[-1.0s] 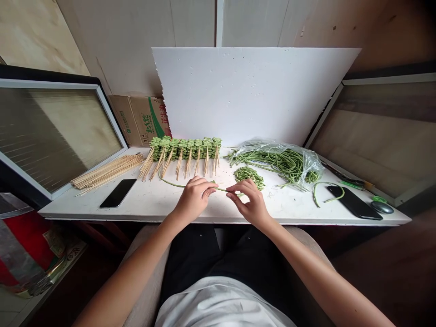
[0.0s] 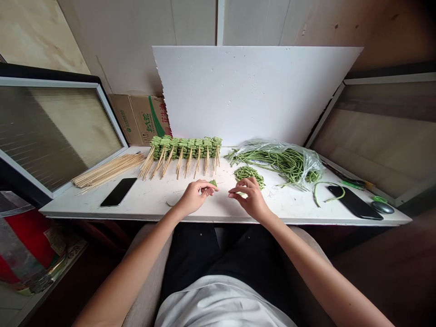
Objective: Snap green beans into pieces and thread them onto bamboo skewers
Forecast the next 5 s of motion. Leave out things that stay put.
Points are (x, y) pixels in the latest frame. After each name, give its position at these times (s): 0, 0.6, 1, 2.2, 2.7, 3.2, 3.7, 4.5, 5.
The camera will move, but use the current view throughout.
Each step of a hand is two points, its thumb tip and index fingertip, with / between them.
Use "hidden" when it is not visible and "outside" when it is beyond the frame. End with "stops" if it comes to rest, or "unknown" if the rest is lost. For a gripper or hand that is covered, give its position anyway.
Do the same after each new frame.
long green bean: (198, 192) (198, 200) (210, 191) (203, 194) (184, 221) (184, 220) (183, 221) (183, 223) (216, 193)
left hand: (215, 189)/(219, 191) (220, 197)/(222, 188) (220, 194)/(222, 191) (219, 193)/(220, 194) (216, 193)/(218, 193) (214, 194)/(220, 194) (215, 195)/(219, 194) (218, 196)/(221, 193) (224, 193)/(226, 192)
right hand: (228, 194)/(229, 194) (224, 200)/(222, 194) (228, 194)/(227, 192) (237, 189)/(236, 190) (241, 201)/(242, 202) (233, 195)/(233, 181) (240, 188)/(245, 170) (233, 198)/(234, 182) (231, 193)/(229, 191)

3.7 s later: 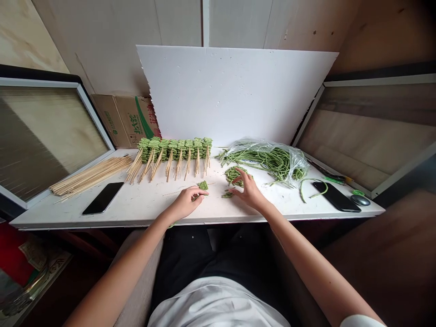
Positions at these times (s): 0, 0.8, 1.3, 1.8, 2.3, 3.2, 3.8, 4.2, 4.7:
long green bean: (172, 224) (172, 226) (205, 194) (194, 201) (198, 199) (205, 196) (201, 198) (198, 199) (202, 214)
left hand: (205, 195)/(209, 195) (207, 197)/(211, 194) (212, 194)/(215, 192) (206, 199)/(213, 208) (194, 181)/(200, 181) (210, 196)/(213, 194) (205, 194)/(207, 201) (200, 181)/(195, 185) (216, 197)/(211, 193)
right hand: (230, 188)/(234, 170) (223, 198)/(224, 181) (219, 193)/(218, 191) (216, 201)/(216, 208) (227, 190)/(226, 191) (215, 198)/(214, 195) (215, 201)/(214, 210) (225, 190)/(226, 191) (213, 200)/(207, 191)

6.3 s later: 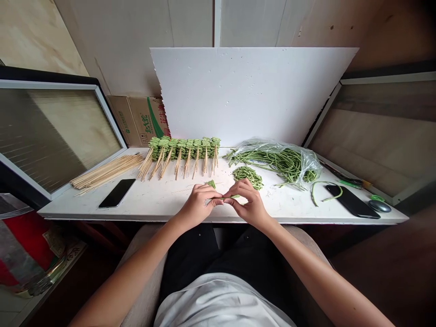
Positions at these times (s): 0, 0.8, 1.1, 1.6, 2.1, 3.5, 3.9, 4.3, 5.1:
long green bean: (218, 199) (199, 192) (209, 189) (218, 189) (221, 198) (218, 196) hidden hidden hidden
bamboo skewer with bean pieces: (211, 183) (211, 183) (211, 183) (211, 183) (211, 183) (211, 183) (211, 183) (207, 188) (224, 175)
short green bean piece: hidden hidden hidden hidden hidden hidden (229, 184) (234, 180) (238, 177)
left hand: (224, 200)/(224, 201) (213, 189)/(212, 194) (212, 183)/(209, 188) (218, 188)/(215, 188) (225, 197)/(226, 200) (221, 193)/(219, 196) (202, 189)/(200, 184) (186, 188)/(190, 191) (195, 179)/(198, 183)
right hand: (224, 198)/(224, 198) (227, 202)/(229, 202) (236, 189)/(235, 187) (225, 194)/(224, 191) (226, 197)/(225, 199) (219, 197)/(218, 199) (229, 187)/(230, 190) (237, 180)/(235, 183) (249, 172)/(246, 172)

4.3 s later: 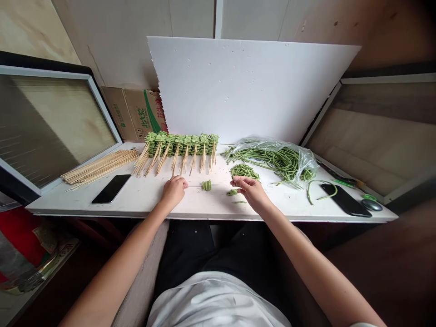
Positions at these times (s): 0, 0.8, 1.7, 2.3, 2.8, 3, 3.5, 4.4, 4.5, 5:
bamboo skewer with bean pieces: (205, 185) (224, 172) (224, 175) (225, 177) (227, 177) (227, 178) (228, 177) (222, 172) stops
left hand: (184, 185)/(187, 188) (193, 176)/(196, 180) (194, 177)/(197, 182) (194, 178)/(198, 183) (193, 180)/(199, 185) (195, 181)/(201, 186) (195, 179)/(200, 184) (193, 179)/(198, 181) stops
right hand: (235, 178)/(234, 181) (249, 170)/(245, 170) (246, 172)/(244, 172) (246, 173)/(245, 174) (245, 174)/(245, 175) (242, 176)/(242, 178) (237, 180)/(239, 178) (253, 171)/(256, 170) (256, 171)/(258, 170) (239, 187)/(235, 185)

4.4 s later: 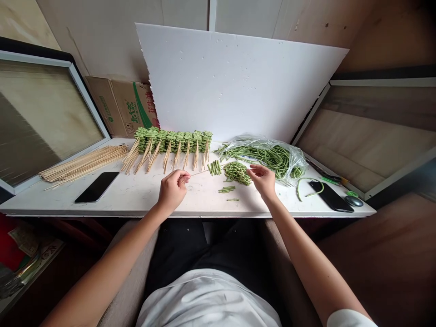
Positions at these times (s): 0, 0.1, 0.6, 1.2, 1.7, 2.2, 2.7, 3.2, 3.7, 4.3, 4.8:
right hand: (245, 168)/(248, 167) (248, 168)/(250, 167) (231, 184)/(227, 183) (234, 181)/(231, 183) (233, 177)/(231, 179) (236, 168)/(232, 173) (238, 166)/(233, 169) (238, 166)/(234, 168) stops

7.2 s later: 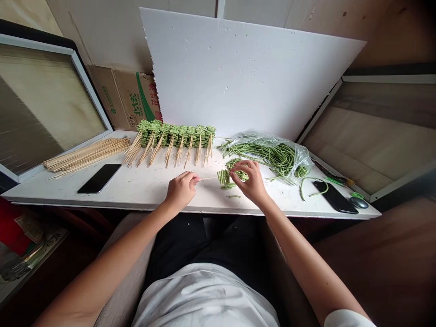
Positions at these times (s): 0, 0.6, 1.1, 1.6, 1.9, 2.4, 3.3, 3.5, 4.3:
bamboo skewer with bean pieces: (221, 177) (219, 176) (212, 171) (209, 169) (210, 168) (212, 164) (220, 168) stops
thin green bean piece: (234, 196) (234, 196) (234, 196) (234, 196) (234, 196) (240, 173) (232, 169) stops
left hand: (194, 178)/(198, 181) (192, 177)/(196, 180) (187, 175)/(191, 177) (185, 174)/(189, 175) (185, 173)/(188, 174) (185, 170)/(188, 171) (191, 172)/(193, 175) stops
right hand: (231, 172)/(230, 172) (238, 168)/(240, 169) (250, 158)/(252, 161) (236, 180)/(234, 179) (232, 193)/(233, 191) (240, 173)/(237, 173) (244, 164)/(240, 166) stops

